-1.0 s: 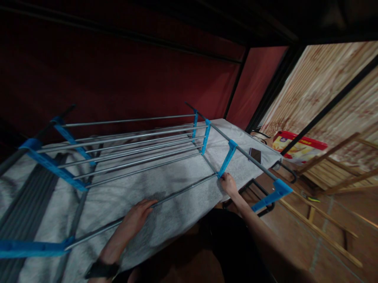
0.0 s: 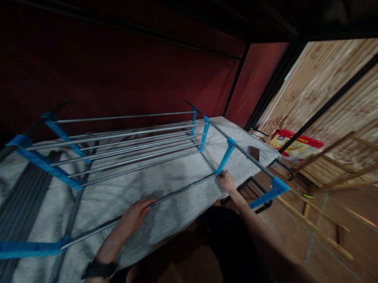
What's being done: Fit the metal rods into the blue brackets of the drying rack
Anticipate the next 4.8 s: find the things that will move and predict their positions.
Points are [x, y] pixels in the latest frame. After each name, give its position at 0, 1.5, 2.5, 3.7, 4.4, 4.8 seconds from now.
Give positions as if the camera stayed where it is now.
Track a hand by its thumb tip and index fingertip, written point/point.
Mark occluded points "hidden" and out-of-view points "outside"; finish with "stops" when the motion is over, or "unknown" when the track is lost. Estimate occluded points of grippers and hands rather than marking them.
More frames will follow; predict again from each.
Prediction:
metal drying rack with blue brackets: [148, 161] [157, 169] [153, 165] [155, 155] stops
left hand: [150, 208]/[156, 203] [64, 249]/[66, 248] [168, 176]/[171, 170] [200, 153]/[203, 150] stops

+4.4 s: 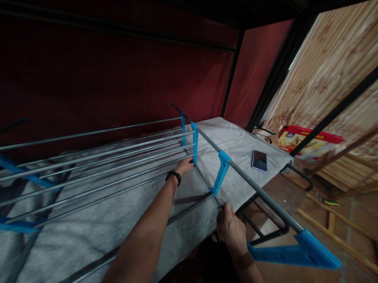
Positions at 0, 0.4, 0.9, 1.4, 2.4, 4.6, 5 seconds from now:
metal drying rack with blue brackets: [136, 177] [137, 176] [135, 177] [126, 193] [127, 193] [119, 172] [122, 174]
left hand: [196, 165]/[199, 162] [194, 164]/[197, 163] [196, 164]/[198, 161] [128, 236]/[136, 222] outside outside [15, 258]/[19, 264]

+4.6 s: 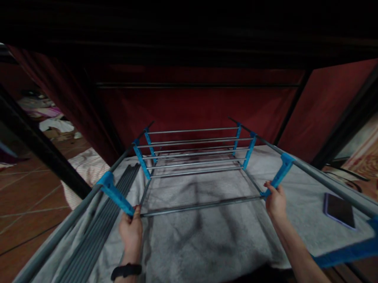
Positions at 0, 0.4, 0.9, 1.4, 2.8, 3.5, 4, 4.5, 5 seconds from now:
metal drying rack with blue brackets: [198, 173] [197, 175] [198, 178] [202, 177] [204, 180] stops
gray metal rod: hidden hidden hidden hidden hidden hidden [106, 227] [14, 281] [123, 259]
left hand: [140, 207]/[137, 211] [144, 206]/[142, 211] [144, 209]/[142, 212] [148, 209]/[147, 212] [162, 246]/[160, 232] outside [96, 275]/[98, 270] outside unknown
right hand: [268, 184]/[269, 184] [260, 184]/[262, 185] [260, 186]/[261, 187] [267, 189]/[266, 189] [245, 228]/[241, 219] [225, 249]/[224, 231] [223, 248]/[221, 231] [226, 250]/[221, 233] [241, 260]/[230, 243]

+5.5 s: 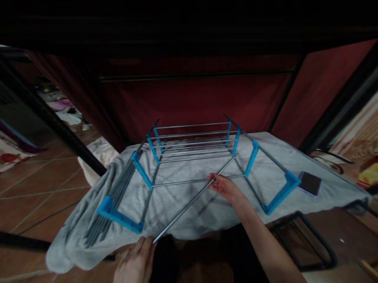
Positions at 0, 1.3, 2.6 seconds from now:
gray metal rod: [192, 201] [197, 171] [178, 162]
right hand: [213, 176]/[211, 175] [214, 167]/[213, 165] [211, 161]/[212, 160]

